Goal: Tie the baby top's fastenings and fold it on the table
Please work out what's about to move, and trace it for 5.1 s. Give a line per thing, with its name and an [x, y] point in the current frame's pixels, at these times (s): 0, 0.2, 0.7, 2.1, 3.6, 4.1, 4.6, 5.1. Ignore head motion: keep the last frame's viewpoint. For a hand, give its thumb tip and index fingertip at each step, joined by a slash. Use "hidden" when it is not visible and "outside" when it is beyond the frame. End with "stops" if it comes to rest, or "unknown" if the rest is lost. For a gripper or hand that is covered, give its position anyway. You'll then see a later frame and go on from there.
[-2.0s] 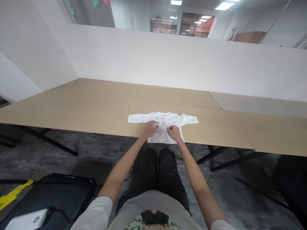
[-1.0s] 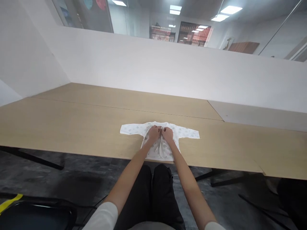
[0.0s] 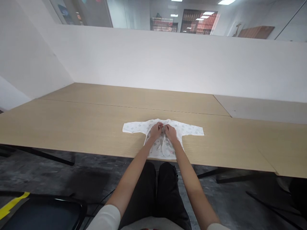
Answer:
left hand: [161, 126]/[163, 125] [161, 126]/[163, 125] [163, 126]/[163, 124] [160, 129]/[161, 130] [163, 133]/[164, 133] [162, 132]/[163, 131] stops
right hand: [165, 126]/[164, 128] [165, 128]/[163, 129] [164, 127]/[163, 128] [165, 128]/[163, 129] [167, 133]/[165, 132] stops

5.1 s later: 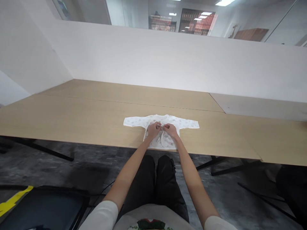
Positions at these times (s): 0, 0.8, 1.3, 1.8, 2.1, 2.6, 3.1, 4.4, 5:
left hand: [160, 127]/[161, 125] [160, 127]/[161, 125] [160, 127]/[159, 128] [160, 133]/[161, 134] [161, 134]/[163, 134] [161, 133]/[163, 133] [161, 132]/[162, 131] [160, 134]/[161, 134] [140, 120]/[140, 117]
right hand: [164, 127]/[163, 128] [164, 127]/[163, 128] [164, 127]/[163, 127] [163, 132]/[162, 131] [165, 134]/[164, 131] [165, 134]/[164, 131] [164, 135]/[162, 131] [164, 135]/[161, 134] [181, 122]/[180, 118]

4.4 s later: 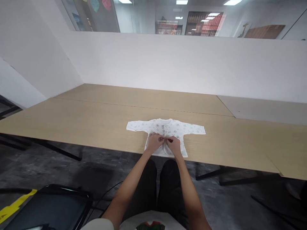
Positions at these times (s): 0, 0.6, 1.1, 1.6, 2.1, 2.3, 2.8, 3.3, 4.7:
white patterned baby top: [166, 135] [166, 135] [165, 120] [166, 129] [166, 131] [165, 131] [162, 131] [164, 130] [165, 132]
left hand: [163, 139]/[164, 139] [143, 124]/[143, 120] [137, 108]/[134, 107] [135, 129]/[134, 128] [133, 133]/[131, 128] [130, 131]/[129, 128] [128, 133]/[124, 124] [128, 132]/[126, 129] [150, 141]/[155, 139]
right hand: [167, 140]/[165, 139] [185, 126]/[184, 123] [193, 114]/[197, 114] [195, 133]/[199, 132] [213, 141]/[211, 136] [209, 139]/[210, 136] [175, 130]/[173, 124] [159, 136]/[157, 129] [188, 149]/[183, 144]

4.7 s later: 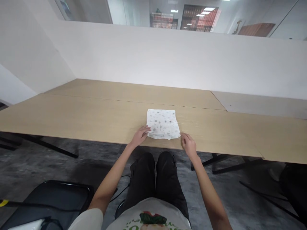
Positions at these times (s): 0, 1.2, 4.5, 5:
white patterned baby top: [163, 125] [161, 118] [162, 122] [162, 122]
left hand: [148, 133]/[153, 132] [147, 110]/[147, 109] unknown
right hand: [184, 140]/[180, 135] [179, 115]/[177, 115] unknown

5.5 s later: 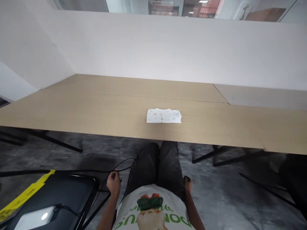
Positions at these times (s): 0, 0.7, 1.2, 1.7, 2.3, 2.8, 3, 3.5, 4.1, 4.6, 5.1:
white patterned baby top: [164, 116] [164, 116] [163, 116] [162, 117] [166, 105] [163, 126] [163, 126] [162, 120] stops
left hand: [119, 172]/[119, 173] [106, 149]/[105, 149] [150, 113]/[150, 111] [150, 112]/[150, 112] [146, 88]/[143, 87] [146, 112]/[144, 111] [137, 112]/[135, 112] [142, 105]/[144, 103] [158, 111]/[160, 109] [161, 109]/[161, 111] [161, 110]/[162, 110]
right hand: [184, 174]/[184, 179] [195, 156]/[193, 155] [179, 111]/[178, 110] [175, 112]/[175, 112] [199, 86]/[202, 88] [180, 113]/[182, 113] [189, 118]/[187, 116] [184, 105]/[183, 102] [161, 110]/[163, 110] [163, 109]/[162, 111] [164, 110]/[163, 112]

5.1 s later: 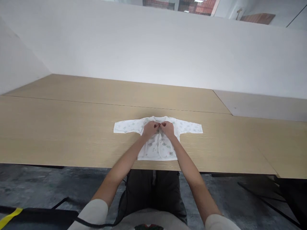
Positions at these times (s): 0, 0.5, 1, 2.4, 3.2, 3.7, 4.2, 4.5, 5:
left hand: [158, 125]/[160, 124] [159, 123]/[159, 124] [158, 124]/[158, 125] [160, 131]/[159, 132] [161, 133]/[160, 132] [161, 139]/[158, 141] [159, 141]/[157, 142] [159, 140]/[157, 142] [158, 141]/[159, 142]
right hand: [161, 125]/[160, 126] [161, 125]/[159, 125] [160, 125]/[160, 126] [162, 132]/[161, 132] [161, 132]/[164, 134] [162, 138]/[166, 142] [162, 142]/[162, 144] [161, 143]/[160, 143] [161, 142]/[163, 145]

